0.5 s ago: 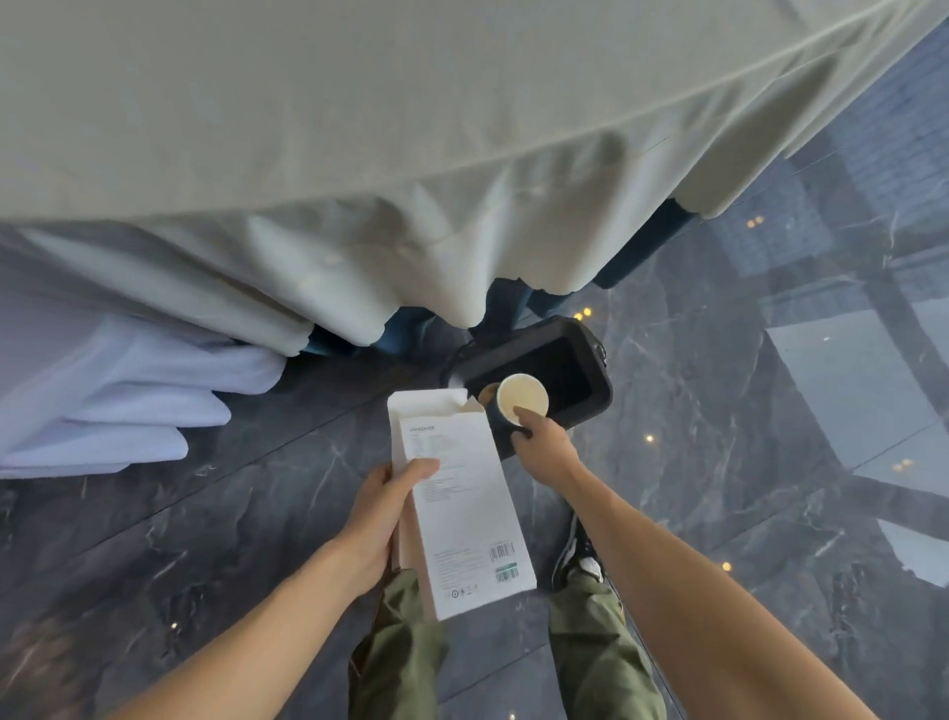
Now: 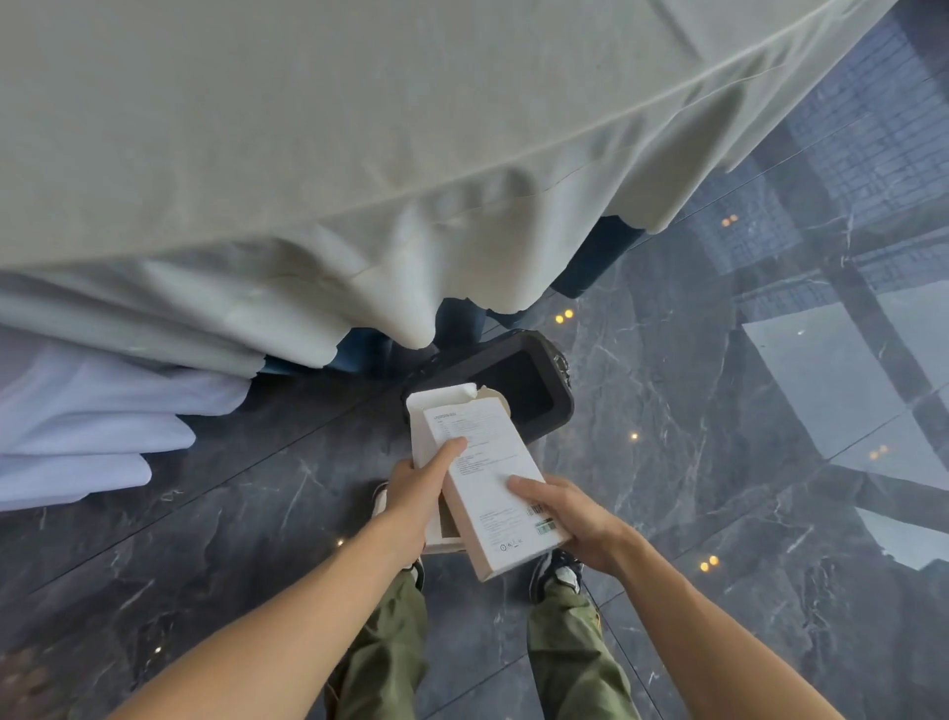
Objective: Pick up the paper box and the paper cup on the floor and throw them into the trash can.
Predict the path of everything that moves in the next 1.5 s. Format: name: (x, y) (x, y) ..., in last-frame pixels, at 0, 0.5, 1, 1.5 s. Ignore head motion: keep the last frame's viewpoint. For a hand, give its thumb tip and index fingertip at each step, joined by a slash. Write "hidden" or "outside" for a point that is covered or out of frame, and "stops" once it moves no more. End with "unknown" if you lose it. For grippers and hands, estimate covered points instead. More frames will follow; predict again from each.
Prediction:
white printed paper box: (488, 480) (524, 432) (501, 401) (507, 380)
white open box tray: (437, 502) (451, 487) (444, 473) (462, 444)
left hand: (470, 437)/(454, 456) (430, 465)/(428, 488) (421, 463)/(428, 479) (446, 431)/(450, 437)
right hand: (510, 482)/(499, 498) (550, 436)/(544, 443) (526, 413)/(522, 420) (517, 403)/(509, 414)

